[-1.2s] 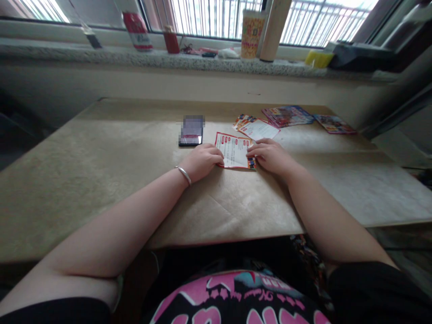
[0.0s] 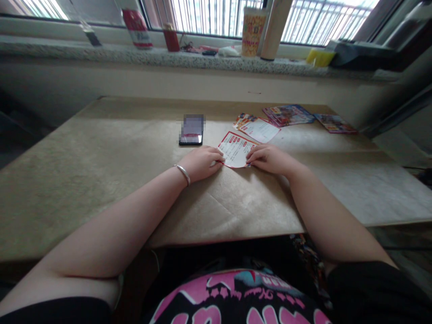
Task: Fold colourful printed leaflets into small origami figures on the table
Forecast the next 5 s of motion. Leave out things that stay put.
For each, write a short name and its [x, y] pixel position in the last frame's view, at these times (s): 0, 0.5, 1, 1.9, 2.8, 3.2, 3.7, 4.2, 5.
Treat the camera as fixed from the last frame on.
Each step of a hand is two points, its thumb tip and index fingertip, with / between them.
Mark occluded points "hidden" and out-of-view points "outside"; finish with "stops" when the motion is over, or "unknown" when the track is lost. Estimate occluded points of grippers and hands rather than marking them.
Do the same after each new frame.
left hand: [222, 164]/[224, 163] [221, 159]/[221, 160] [227, 171]/[233, 160] [222, 164]/[220, 164] [214, 159]/[211, 163] [214, 158]/[211, 161] [220, 163]/[224, 157] [223, 171]/[230, 163] [224, 174]/[228, 168]
right hand: [252, 162]/[247, 167] [246, 156]/[248, 160] [246, 154]/[244, 148] [251, 159]/[242, 161] [264, 156]/[257, 162] [264, 152]/[257, 155] [254, 154]/[251, 152] [258, 158]/[249, 162] [247, 160]/[244, 161]

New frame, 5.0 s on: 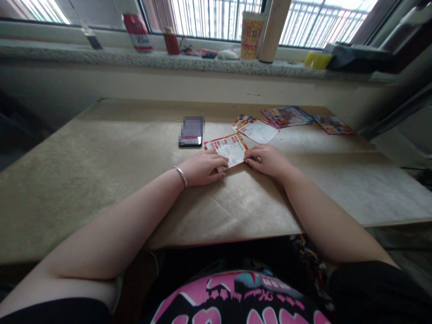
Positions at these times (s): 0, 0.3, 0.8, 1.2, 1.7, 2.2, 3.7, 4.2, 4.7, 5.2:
red-bordered printed leaflet: [229, 150] [229, 151] [228, 151] [227, 151] [228, 151] [232, 158] [233, 156] [235, 166] stops
left hand: [224, 175]/[228, 169] [226, 178]/[233, 171] [226, 177]/[235, 171] [227, 176]/[235, 170] [228, 174]/[235, 170] [230, 181]/[240, 175] [232, 181]/[240, 172] [240, 192]/[248, 177] [238, 190]/[246, 175] [238, 191]/[245, 174]
right hand: [246, 161]/[244, 163] [245, 158]/[248, 159] [243, 156]/[244, 156] [245, 153]/[249, 148] [246, 150]/[249, 150] [245, 153]/[249, 144] [243, 160]/[243, 149] [244, 161]/[246, 154] [249, 158]/[251, 164] [244, 158]/[245, 164]

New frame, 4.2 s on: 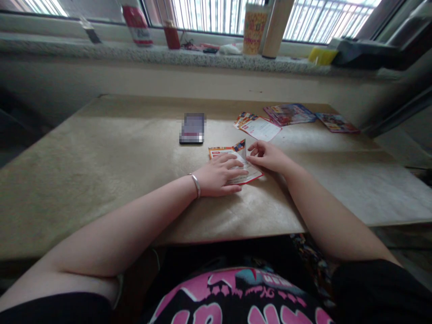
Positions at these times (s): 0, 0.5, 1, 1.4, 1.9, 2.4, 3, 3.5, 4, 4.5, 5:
red-bordered printed leaflet: [236, 164] [237, 165] [237, 164] [237, 164] [235, 159] [235, 158] [233, 161] [231, 159] [230, 156] [231, 151] [232, 151]
left hand: [241, 190]/[250, 175] [240, 188]/[248, 173] [239, 189]/[247, 172] [236, 182]/[248, 175] [233, 181]/[238, 172] [240, 187]/[237, 143] [235, 180]/[243, 140] [233, 172]/[234, 129] [234, 160]/[233, 127] [232, 154]/[236, 142] [235, 156]/[237, 147]
right hand: [246, 158]/[248, 152] [251, 156]/[253, 162] [246, 156]/[247, 162] [243, 161]/[243, 155] [247, 157]/[250, 160] [241, 157]/[246, 160] [240, 161]/[243, 163] [241, 156]/[242, 157] [239, 162]/[235, 152] [238, 158]/[236, 151] [241, 152]/[238, 149]

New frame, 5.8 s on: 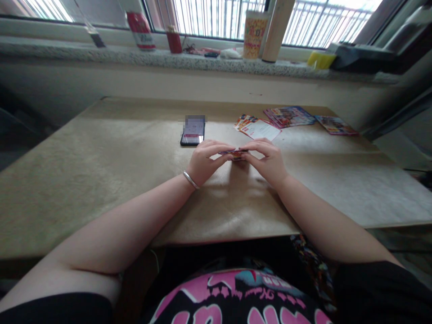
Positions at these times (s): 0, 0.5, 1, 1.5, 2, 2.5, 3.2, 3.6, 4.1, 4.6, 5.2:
left hand: [234, 156]/[235, 151] [233, 154]/[235, 152] [234, 155]/[235, 152] [234, 155]/[236, 153] [231, 153]/[233, 153] [235, 157]/[232, 160] [236, 160]/[231, 163] [235, 159]/[230, 162] [235, 158]/[229, 162] [236, 160]/[231, 158] [225, 152]/[226, 155]
right hand: [243, 154]/[239, 151] [242, 156]/[239, 152] [244, 155]/[242, 154] [244, 154]/[246, 158] [243, 154]/[244, 156] [242, 159]/[239, 160] [240, 161]/[239, 164] [243, 159]/[242, 162] [244, 159]/[243, 161] [245, 157]/[244, 161] [254, 148]/[253, 148]

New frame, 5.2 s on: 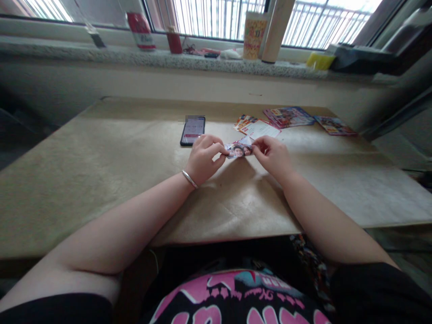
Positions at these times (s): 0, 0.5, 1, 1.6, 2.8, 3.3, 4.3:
red-bordered printed leaflet: [238, 149] [239, 153] [239, 154] [237, 153] [235, 158] stops
left hand: [225, 153]/[226, 155] [222, 154]/[227, 160] [223, 160]/[232, 164] [230, 166]/[236, 146] [236, 184]/[242, 170] [237, 183]/[241, 170] [236, 173]/[239, 170]
right hand: [253, 148]/[253, 148] [252, 147]/[254, 140] [248, 153]/[247, 148] [250, 157]/[247, 156] [253, 168]/[247, 168] [246, 168]/[243, 168] [248, 156]/[251, 156]

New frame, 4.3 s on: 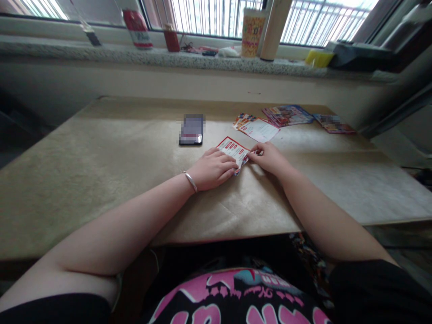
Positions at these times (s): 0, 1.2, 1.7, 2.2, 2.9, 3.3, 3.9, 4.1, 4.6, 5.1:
red-bordered printed leaflet: [232, 154] [233, 156] [233, 157] [233, 157] [233, 156] [234, 161] [233, 165] [232, 162] [232, 157] [231, 154]
left hand: [235, 172]/[238, 169] [240, 184]/[243, 170] [240, 185]/[243, 170] [238, 182]/[242, 170] [235, 177]/[237, 172] [233, 180]/[240, 154] [229, 178]/[236, 142] [232, 176]/[239, 141] [232, 168]/[235, 135] [235, 167]/[233, 136]
right hand: [247, 155]/[250, 155] [246, 148]/[247, 154] [247, 144]/[247, 153] [246, 148]/[252, 151] [243, 157]/[251, 159] [243, 160]/[251, 161] [241, 164]/[245, 166] [240, 162]/[243, 164] [241, 156]/[238, 157] [236, 161]/[234, 156]

